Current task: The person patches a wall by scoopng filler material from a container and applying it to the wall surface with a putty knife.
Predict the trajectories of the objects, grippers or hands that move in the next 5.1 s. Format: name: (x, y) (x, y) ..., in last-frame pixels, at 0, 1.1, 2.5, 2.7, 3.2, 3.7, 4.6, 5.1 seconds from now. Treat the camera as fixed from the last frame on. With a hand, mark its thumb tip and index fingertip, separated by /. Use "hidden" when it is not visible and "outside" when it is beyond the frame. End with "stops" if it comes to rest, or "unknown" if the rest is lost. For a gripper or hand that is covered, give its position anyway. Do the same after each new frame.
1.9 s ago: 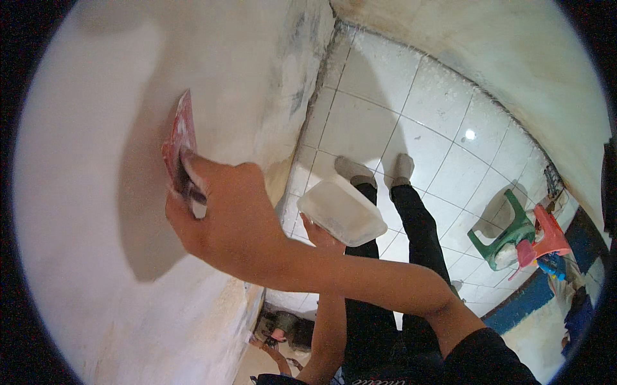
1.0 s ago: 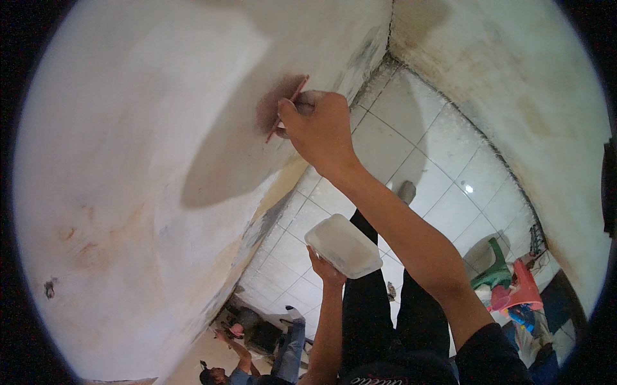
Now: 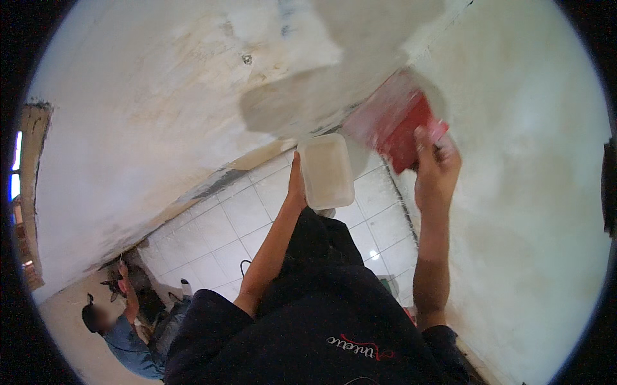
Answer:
red putty knife: (395, 120) (353, 182) (311, 181) (308, 183) (304, 163) (286, 138) (294, 165) (286, 154)
white plastic filler container: (326, 171) (340, 181) (295, 177) (293, 178) (271, 182) (271, 195) (256, 205) (254, 207)
left hand: (296, 153)/(321, 149) (317, 159)/(339, 164) (281, 162)/(293, 164) (279, 163)/(292, 166) (255, 166)/(266, 166) (250, 180)/(257, 180) (240, 189)/(249, 191) (236, 193)/(246, 194)
right hand: (412, 132)/(411, 124) (363, 178)/(368, 179) (322, 180)/(321, 181) (320, 183)/(319, 183) (308, 168)/(308, 166) (281, 141)/(280, 144) (298, 165)/(295, 167) (288, 155)/(285, 156)

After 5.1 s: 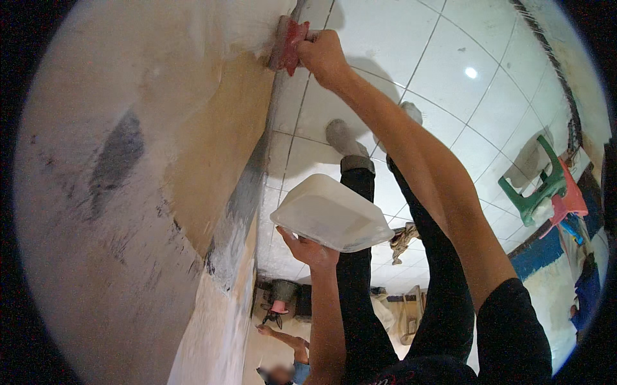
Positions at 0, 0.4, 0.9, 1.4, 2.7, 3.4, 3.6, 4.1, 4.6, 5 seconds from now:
red putty knife: (288, 45) (242, 54) (204, 101) (132, 245) (304, 39) (179, 306) (371, 19) (271, 46) hidden (285, 48)
white plastic filler container: (332, 214) (338, 217) (321, 243) (343, 225) (359, 223) (376, 222) (381, 222) (360, 225) (341, 232) (344, 229)
left hand: (276, 228)/(295, 198) (283, 227)/(304, 197) (275, 238)/(295, 208) (284, 235)/(308, 206) (328, 214)/(348, 188) (324, 223)/(351, 190) (321, 220)/(348, 192) (301, 232)/(325, 202) (284, 238)/(306, 207) (283, 237)/(308, 208)
right hand: (294, 42)/(292, 50) (242, 56)/(251, 77) (224, 141)/(229, 129) (175, 306)/(161, 276) (320, 41)/(311, 47) (361, 356)/(321, 315) (382, 34)/(371, 33) (267, 50)/(278, 54) unknown

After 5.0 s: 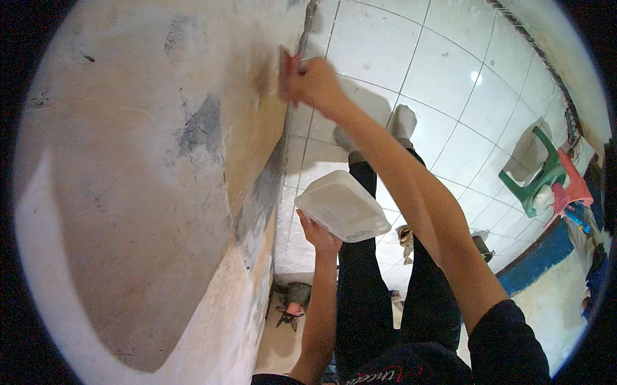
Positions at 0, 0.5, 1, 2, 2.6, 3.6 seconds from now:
red putty knife: (288, 75) (124, 36) (579, 282) hidden hidden hidden
white plastic filler container: (342, 206) (343, 217) (409, 273) hidden hidden hidden
left hand: (294, 213)/(313, 191) (293, 223)/(315, 198) (341, 277)/(381, 226) unknown
right hand: (283, 75)/(289, 86) outside/(207, 21) (583, 299)/(581, 283) unknown

